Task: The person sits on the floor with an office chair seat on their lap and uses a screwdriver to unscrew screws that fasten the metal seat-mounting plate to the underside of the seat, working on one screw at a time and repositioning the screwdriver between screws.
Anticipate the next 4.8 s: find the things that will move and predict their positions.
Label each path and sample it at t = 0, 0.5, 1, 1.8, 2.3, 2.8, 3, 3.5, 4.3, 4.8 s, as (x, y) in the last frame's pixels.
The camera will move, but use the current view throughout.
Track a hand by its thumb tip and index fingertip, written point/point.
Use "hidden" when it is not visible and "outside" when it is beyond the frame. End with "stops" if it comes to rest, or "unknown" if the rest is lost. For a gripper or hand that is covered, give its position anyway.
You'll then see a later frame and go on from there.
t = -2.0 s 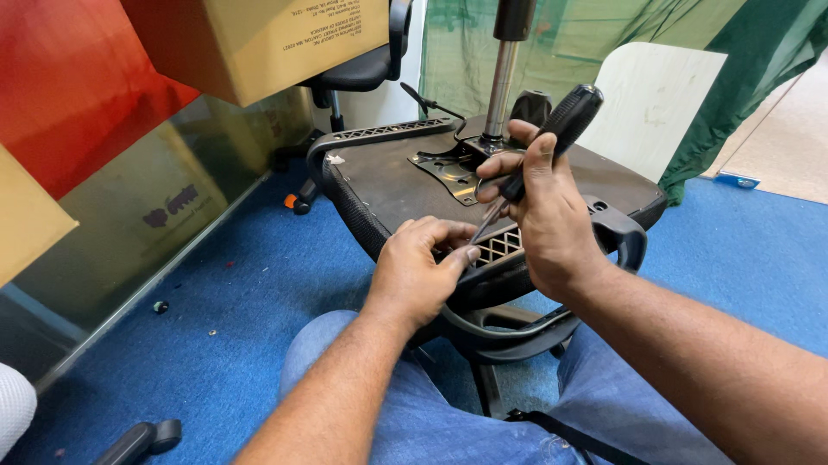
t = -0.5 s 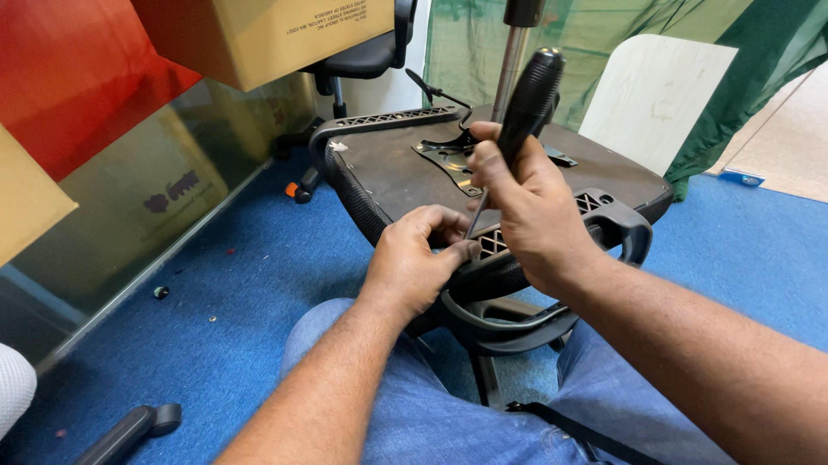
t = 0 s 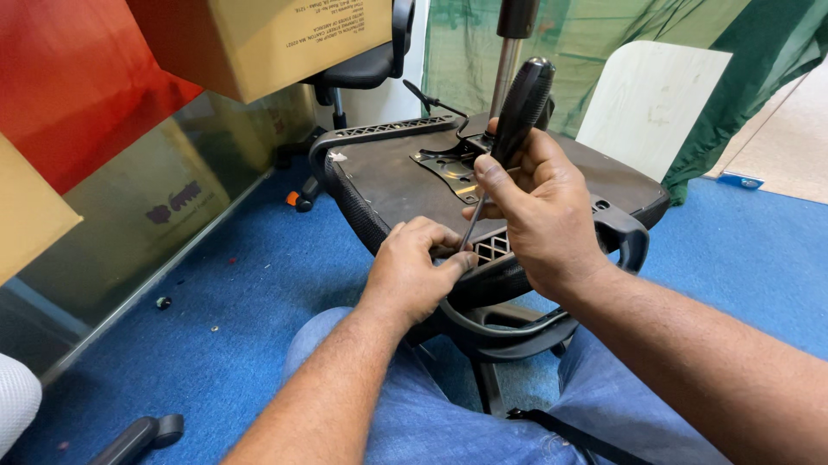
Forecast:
black-handled screwdriver: (510, 139) (500, 135) (489, 138) (480, 146) (483, 148) (471, 150) (467, 152) (472, 155) (464, 158) (465, 155)
right hand: (483, 161)/(486, 129) (493, 159)/(484, 123) (483, 164)/(470, 133) (477, 183)/(467, 178) (497, 167)/(467, 178) (485, 164)/(464, 179) (485, 163)/(451, 176) (477, 167)/(461, 178) (481, 168)/(452, 178) (475, 169)/(450, 179)

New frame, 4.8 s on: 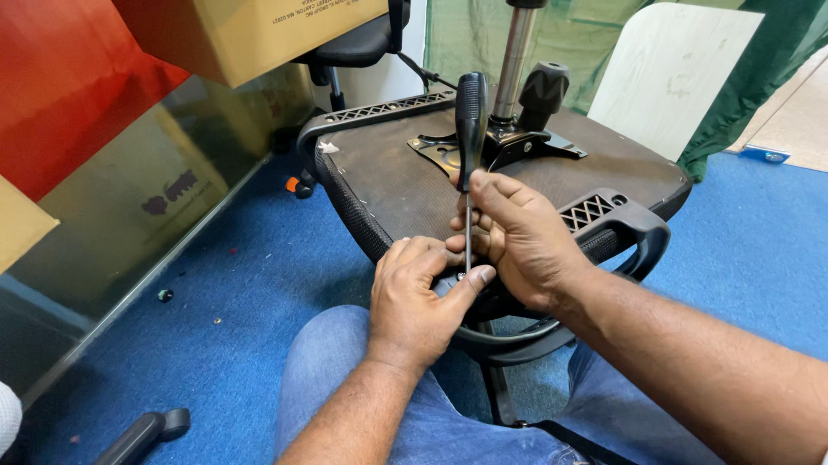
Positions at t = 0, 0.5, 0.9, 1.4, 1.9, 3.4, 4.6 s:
right hand: (481, 172)/(454, 181) (504, 164)/(459, 177) (495, 165)/(471, 177) (492, 173)/(460, 176) (484, 174)/(451, 182) (488, 175)/(470, 185) (495, 172)/(448, 184)

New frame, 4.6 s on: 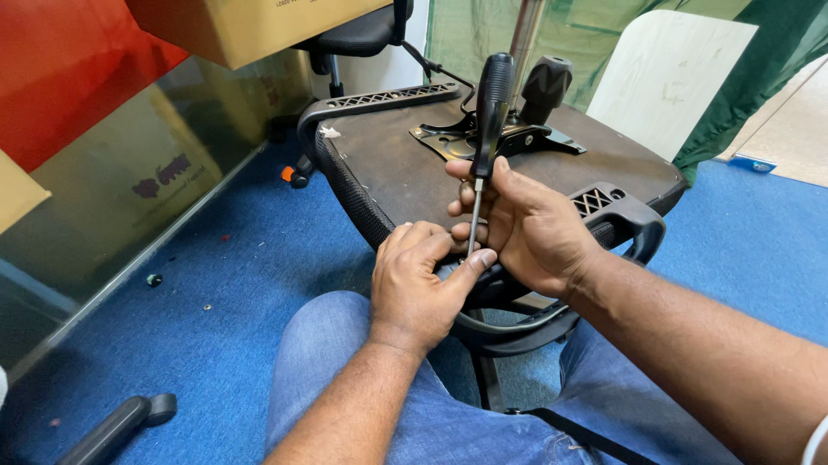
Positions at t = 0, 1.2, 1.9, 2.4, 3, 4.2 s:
right hand: (503, 159)/(455, 171) (497, 162)/(473, 160) (513, 151)/(467, 160) (502, 157)/(465, 166) (493, 165)/(478, 161) (515, 150)/(465, 169)

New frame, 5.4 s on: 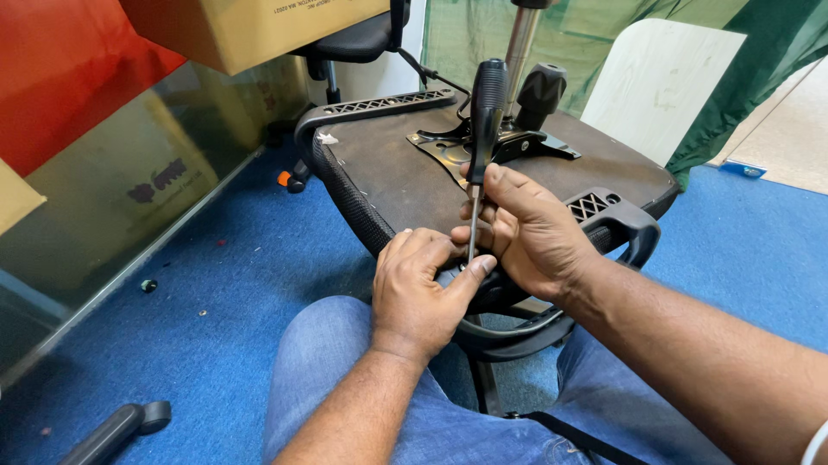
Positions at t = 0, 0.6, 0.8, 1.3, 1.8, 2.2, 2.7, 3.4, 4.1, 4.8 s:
black-handled screwdriver: (481, 147) (475, 149) (474, 149) (481, 152) (472, 151) (469, 154) (466, 156) (469, 153) (466, 151) (479, 148)
right hand: (495, 168)/(465, 174) (503, 163)/(463, 174) (491, 172)/(469, 176) (497, 163)/(477, 166) (489, 163)/(472, 172) (485, 174)/(453, 174) (495, 164)/(457, 174) (486, 169)/(456, 170) (491, 169)/(469, 166) (509, 153)/(469, 162)

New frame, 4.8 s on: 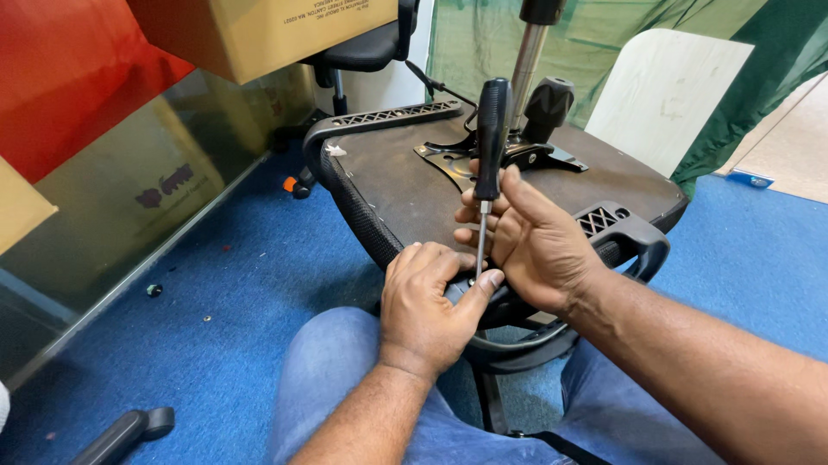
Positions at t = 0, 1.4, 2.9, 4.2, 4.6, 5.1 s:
black-handled screwdriver: (488, 165) (478, 170) (475, 164) stops
right hand: (518, 171)/(477, 179) (504, 182)/(465, 187) (480, 178)/(459, 186) (494, 181)/(465, 187) (498, 171)/(455, 196) (479, 185)/(457, 193)

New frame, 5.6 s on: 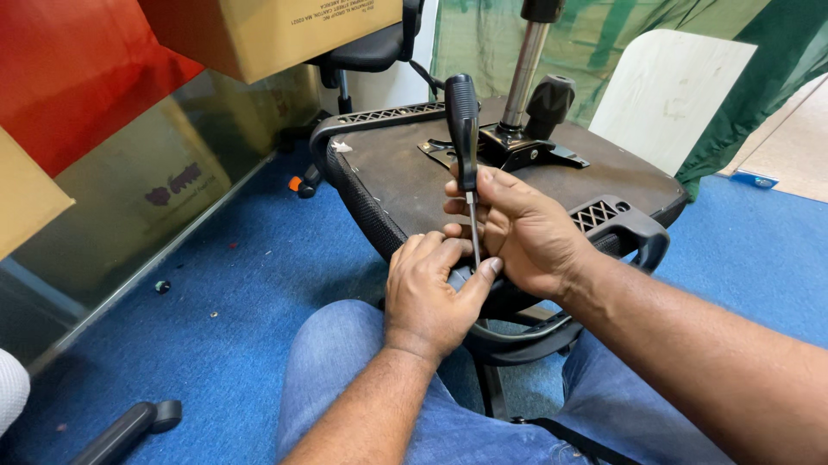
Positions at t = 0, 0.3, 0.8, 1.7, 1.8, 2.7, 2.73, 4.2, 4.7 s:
right hand: (487, 174)/(461, 178) (480, 169)/(464, 169) (484, 171)/(460, 174) (495, 169)/(463, 170) (496, 164)/(472, 174) (486, 169)/(465, 180) (490, 170)/(465, 179) (503, 166)/(461, 180) (491, 166)/(464, 179)

